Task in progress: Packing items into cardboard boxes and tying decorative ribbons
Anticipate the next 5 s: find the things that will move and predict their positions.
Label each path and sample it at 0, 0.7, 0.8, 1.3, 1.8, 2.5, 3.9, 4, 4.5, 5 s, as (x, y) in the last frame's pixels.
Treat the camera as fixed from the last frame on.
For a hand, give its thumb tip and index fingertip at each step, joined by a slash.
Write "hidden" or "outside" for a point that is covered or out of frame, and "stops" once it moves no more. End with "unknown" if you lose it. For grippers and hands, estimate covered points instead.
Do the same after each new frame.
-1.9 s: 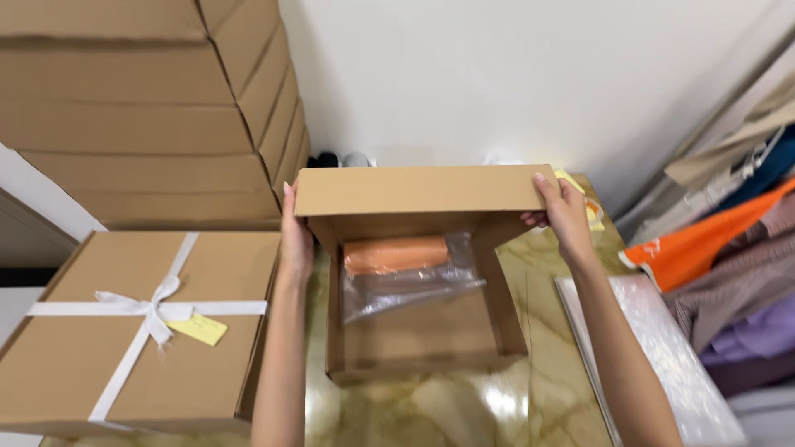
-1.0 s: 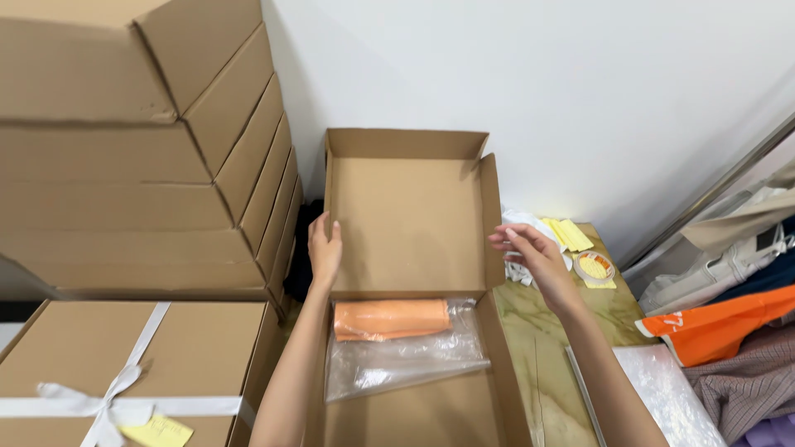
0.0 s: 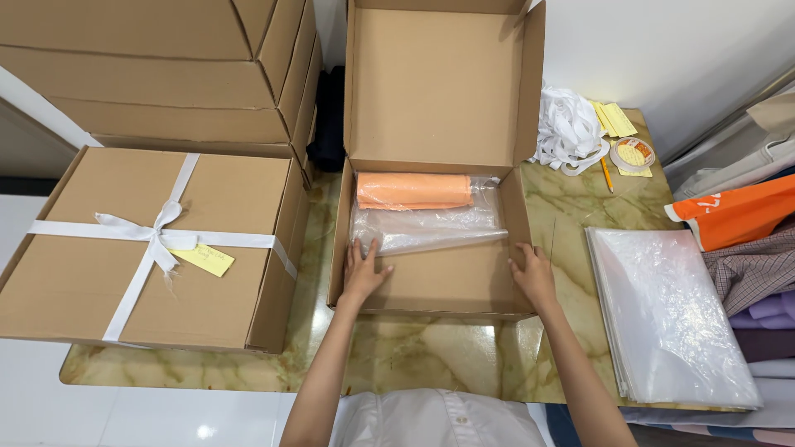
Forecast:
plain brown cardboard mailer box: (437, 186) (438, 187) (438, 187) (438, 187) (438, 187) (438, 187) (438, 187) (438, 187) (445, 186) (452, 238)
clear plastic zip bag: (426, 215) (420, 214) (423, 212) (343, 206) (312, 236) (329, 244) (303, 244) stops
rolled orange cloth: (414, 191) (413, 199) (404, 207) (345, 223) (315, 256) (308, 261) stops
left hand: (392, 268)/(376, 241) (407, 231)/(417, 227) (405, 229)/(415, 217) (302, 204)/(307, 182) (270, 239)/(270, 223) (378, 257)/(376, 235) (336, 176)/(339, 182) (346, 137)/(339, 146) (357, 160)/(355, 176) (354, 207)/(350, 202)
right hand: (512, 262)/(517, 244) (514, 263)/(520, 247) (516, 264)/(519, 247) (517, 262)/(512, 246) (520, 262)/(515, 246) (526, 262)/(519, 247) (529, 257)/(522, 243) (532, 254)/(523, 242) (537, 263)/(525, 250) (567, 237)/(560, 223)

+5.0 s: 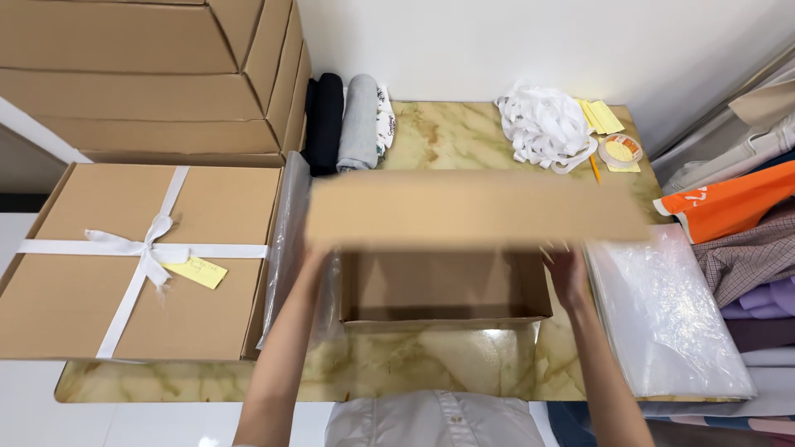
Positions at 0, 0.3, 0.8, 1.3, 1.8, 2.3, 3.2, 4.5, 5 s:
plain brown cardboard mailer box: (450, 242) (444, 263) (444, 268) (438, 269) (438, 267) (440, 264) (435, 248) outside hidden
left hand: (350, 215)/(346, 211) (341, 213)/(346, 209) (342, 272)/(332, 257) (346, 287)/(334, 290) (345, 296)/(334, 308) (345, 298)/(337, 313) (338, 298)/(333, 301) outside unknown
right hand: (563, 238)/(555, 224) (554, 250)/(547, 235) (545, 292)/(549, 265) (528, 297)/(545, 305) (532, 300)/(536, 312) (447, 305)/(456, 274) (555, 296)/(555, 292) outside unknown

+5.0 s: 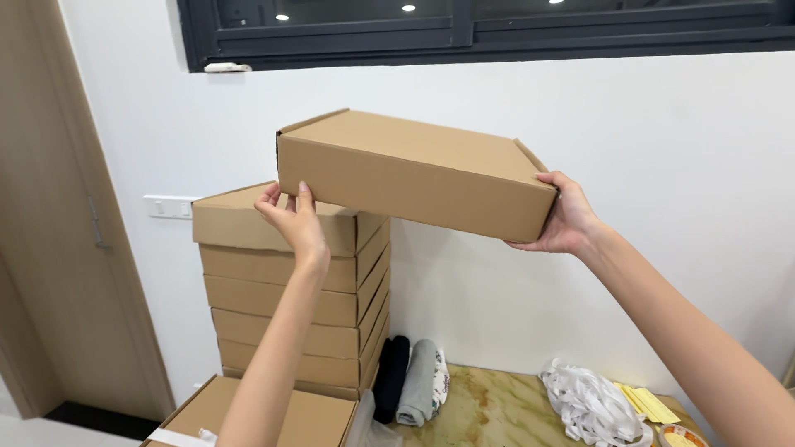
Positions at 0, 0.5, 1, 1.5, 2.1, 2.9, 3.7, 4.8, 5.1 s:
plain brown cardboard mailer box: (412, 174) (352, 192) (317, 190) (286, 178) (281, 173) hidden hidden hidden hidden
clear plastic zip bag: (370, 428) (370, 428) (370, 428) (370, 428) (370, 428) (370, 428) outside outside outside
left hand: (301, 184)/(276, 189) (343, 205)/(325, 188) (381, 216)/(352, 197) (365, 202)/(340, 171) (376, 207)/(347, 178) (436, 402)/(438, 395) outside outside outside
right hand: (537, 170)/(524, 190) (454, 185)/(448, 207) (399, 165)/(410, 186) (430, 217)/(423, 216) (456, 201)/(449, 195) (546, 419)/(544, 406) outside outside outside

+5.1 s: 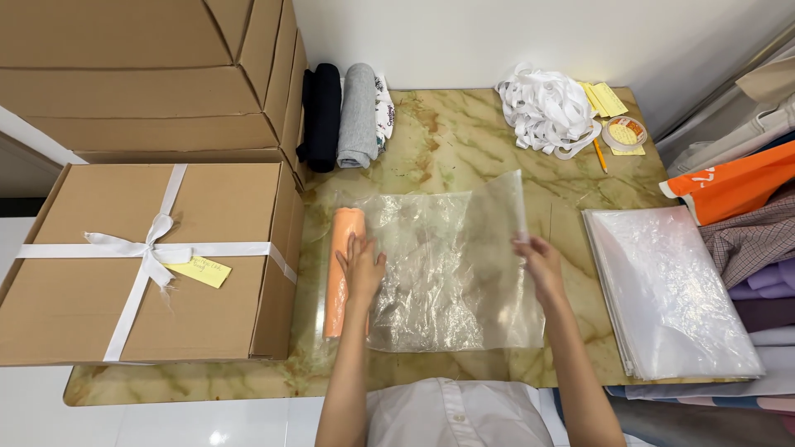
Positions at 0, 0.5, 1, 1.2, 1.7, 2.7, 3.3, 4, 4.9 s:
clear plastic zip bag: (435, 268) (406, 270) (406, 268) (403, 266) (422, 268) (413, 277) (419, 264) (402, 263) (407, 266)
left hand: (383, 255)/(376, 241) (434, 235)/(442, 246) (462, 235)/(470, 230) (450, 225)/(456, 209) (435, 214)/(442, 208) (385, 191)/(390, 197) (381, 189)/(364, 192) (437, 212)/(437, 228) (471, 250)/(466, 268)
right hand: (512, 241)/(516, 237) (442, 246)/(440, 241) (459, 217)/(453, 205) (451, 223)/(444, 213) (436, 224)/(432, 213) (433, 237)/(449, 245) (498, 276)/(514, 289) (484, 248)/(481, 261) (478, 241)/(478, 254)

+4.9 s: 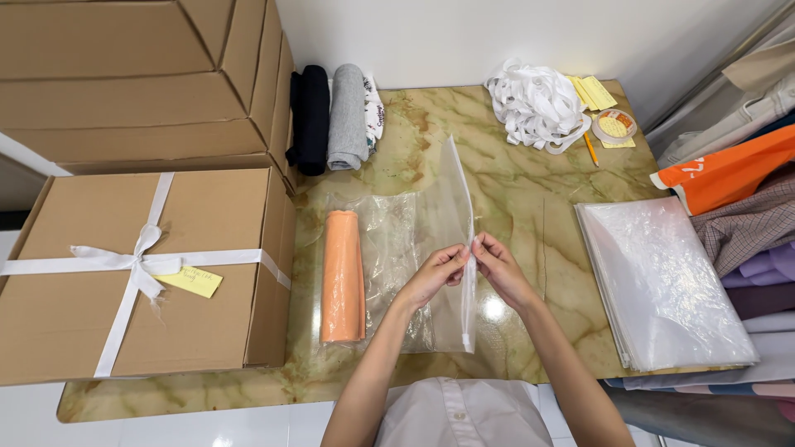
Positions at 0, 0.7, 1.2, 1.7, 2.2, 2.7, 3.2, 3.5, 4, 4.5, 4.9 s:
clear plastic zip bag: (404, 267) (418, 261) (436, 255) (442, 268) (448, 269) (447, 272) (457, 277) (454, 277) (449, 269) stops
rolled orange cloth: (343, 276) (343, 276) (343, 276) (350, 271) (355, 265) (428, 250) (590, 295) (632, 290) (530, 192) (400, 160) (334, 91)
left hand: (468, 248)/(464, 266) (429, 232)/(430, 238) (495, 239)/(494, 243) (331, 255)/(331, 250) (337, 276)/(329, 259) (360, 265)/(339, 256) (369, 266)/(346, 256) (362, 265)/(342, 255) (438, 223)/(433, 220) (408, 192)/(399, 189) (340, 117)/(331, 125)
right hand: (475, 239)/(475, 252) (519, 246)/(519, 236) (442, 249)/(442, 252) (379, 271)/(380, 265) (361, 285)/(354, 283) (430, 259)/(430, 267) (562, 301)/(580, 294) (619, 298)/(652, 278) (534, 201)/(549, 206) (415, 177)/(417, 174) (426, 205)/(423, 207)

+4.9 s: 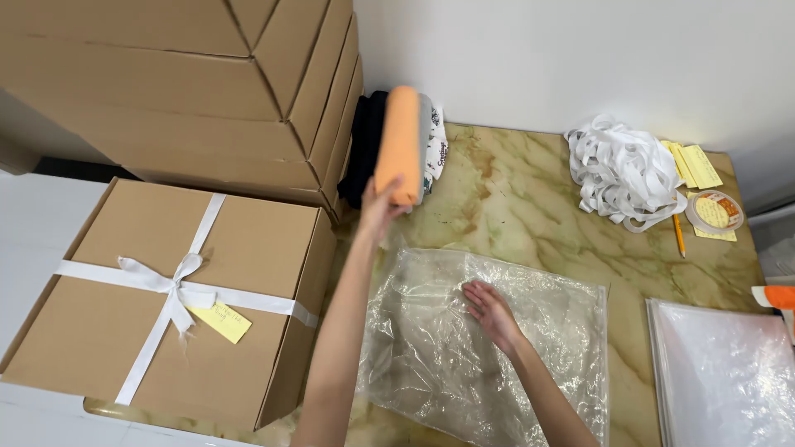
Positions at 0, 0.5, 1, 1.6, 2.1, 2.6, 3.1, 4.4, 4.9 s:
clear plastic zip bag: (484, 345) (484, 345) (484, 345) (474, 340) (470, 352) (476, 346) stops
rolled orange cloth: (400, 147) (394, 131) stops
left hand: (400, 176)/(389, 176) (390, 151)/(373, 155) (415, 275)/(393, 256) (368, 278)/(365, 287) (443, 314)/(443, 289) (433, 292)/(428, 270) (391, 264)/(377, 244) (429, 279)/(410, 245) (462, 349)/(457, 322)
right hand: (476, 285)/(471, 280) (473, 289)/(470, 279) (510, 321)/(514, 306) (577, 334)/(589, 338) (575, 348)/(592, 334) (486, 290)/(492, 268) (546, 301)/(563, 280) (543, 289)/(562, 270) (470, 355)/(474, 327)

